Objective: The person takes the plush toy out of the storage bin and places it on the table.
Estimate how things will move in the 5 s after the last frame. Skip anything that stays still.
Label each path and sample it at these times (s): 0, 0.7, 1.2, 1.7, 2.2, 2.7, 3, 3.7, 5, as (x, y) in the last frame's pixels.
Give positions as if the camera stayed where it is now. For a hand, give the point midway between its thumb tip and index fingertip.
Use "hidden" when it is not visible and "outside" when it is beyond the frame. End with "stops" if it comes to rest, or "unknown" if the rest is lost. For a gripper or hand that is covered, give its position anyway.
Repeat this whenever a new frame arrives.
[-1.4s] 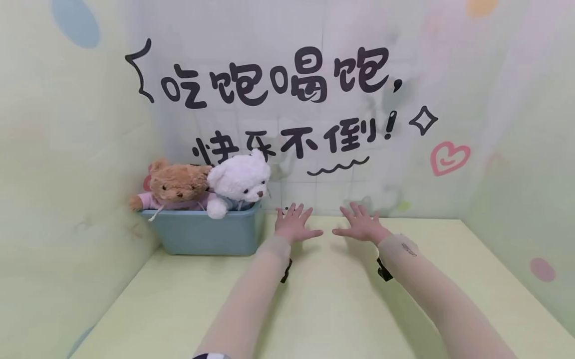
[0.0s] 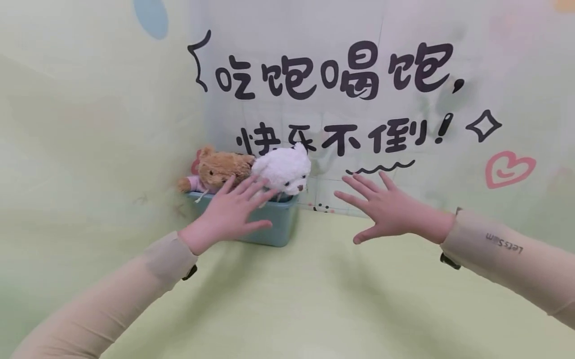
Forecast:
white teddy bear in blue hoodie: (282, 185) (282, 185) (273, 188) (272, 186) (270, 181) (271, 170) (275, 159) (311, 136) (417, 134)
left hand: (267, 207) (242, 207) (244, 205) (242, 205) (241, 206) (242, 206) stops
right hand: (335, 217) (291, 189) (278, 179) (273, 175) (276, 163) (280, 149) (284, 136) (316, 103) (424, 102)

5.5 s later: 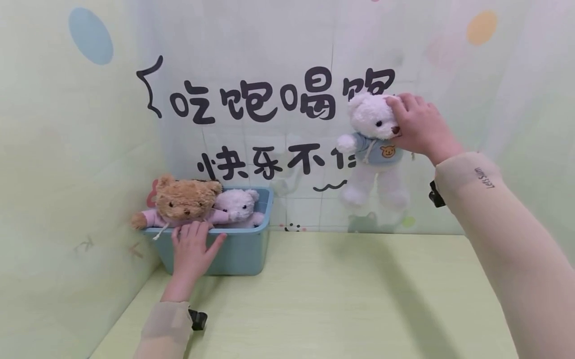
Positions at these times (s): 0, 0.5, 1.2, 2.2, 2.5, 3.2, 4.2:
white teddy bear in blue hoodie: (376, 150) (379, 161) (379, 175) (377, 192) (376, 197) (371, 208) (368, 225)
right hand: (380, 121) (381, 134) (377, 151) (373, 169) (373, 176) (370, 192) (369, 204)

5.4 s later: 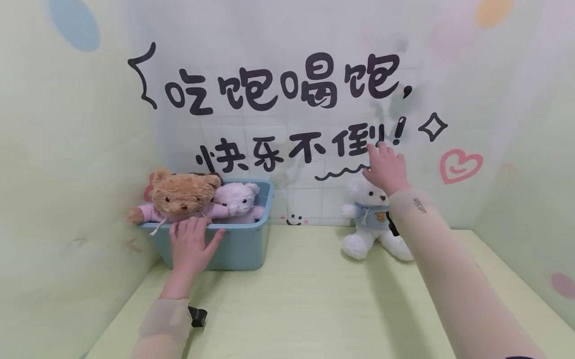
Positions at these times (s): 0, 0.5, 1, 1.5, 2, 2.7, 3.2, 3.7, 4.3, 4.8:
tan teddy bear in pink hoodie: (181, 205) (181, 205) (181, 205) (186, 204) (189, 204) (197, 202) (220, 179) (238, 180) (236, 182) (241, 172)
right hand: (358, 158) (269, 162) (194, 188) (182, 201) (187, 200) (199, 190) (223, 157) (236, 156) (226, 161) (231, 152)

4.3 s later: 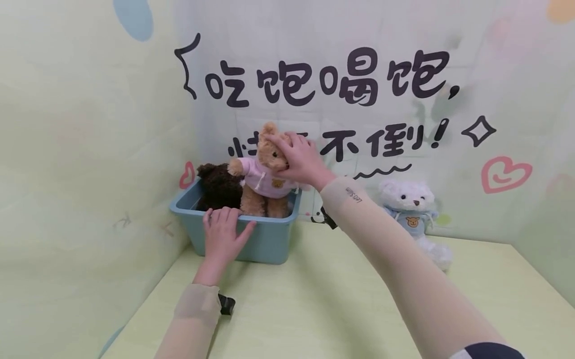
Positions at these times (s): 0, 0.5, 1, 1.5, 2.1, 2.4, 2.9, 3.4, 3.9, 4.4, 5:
tan teddy bear in pink hoodie: (268, 177) (274, 168) (287, 150) (324, 143) (348, 155) (348, 174) (343, 199) (338, 215) stops
right hand: (261, 155) (268, 147) (287, 126) (314, 120) (337, 129) (335, 145) (328, 172) (324, 189) (321, 190) (317, 193) (320, 202)

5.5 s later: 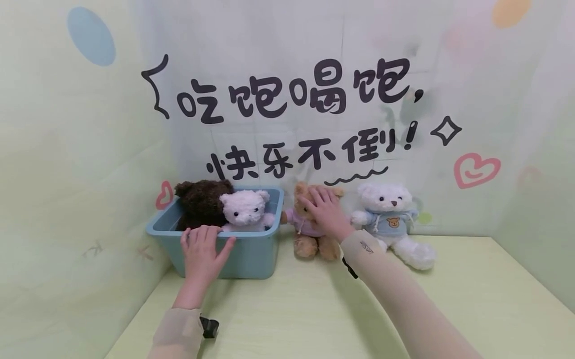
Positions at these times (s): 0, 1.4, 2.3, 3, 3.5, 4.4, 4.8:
pale pink plush cat: (245, 214) (245, 214) (241, 217) (242, 221) (243, 221) (240, 201) (253, 177)
right hand: (296, 209) (285, 195) (233, 205) (234, 214) (233, 218) (239, 175) (251, 133)

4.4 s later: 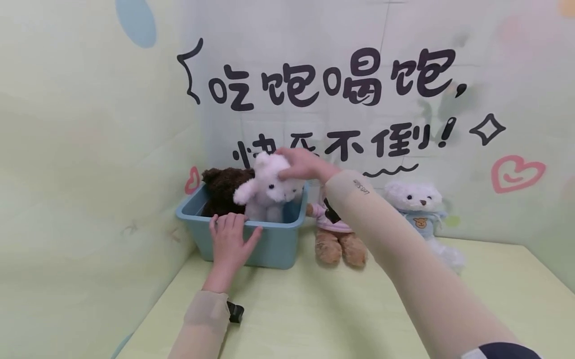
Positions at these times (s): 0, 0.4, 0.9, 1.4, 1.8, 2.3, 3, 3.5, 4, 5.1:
pale pink plush cat: (269, 191) (285, 168) (309, 158) (309, 188) (308, 188) (307, 187) (306, 187) (320, 169) (354, 166) (433, 221)
right hand: (268, 165) (284, 123) (312, 107) (303, 142) (294, 140) (285, 160) (294, 155) (309, 131) (345, 126) (423, 182)

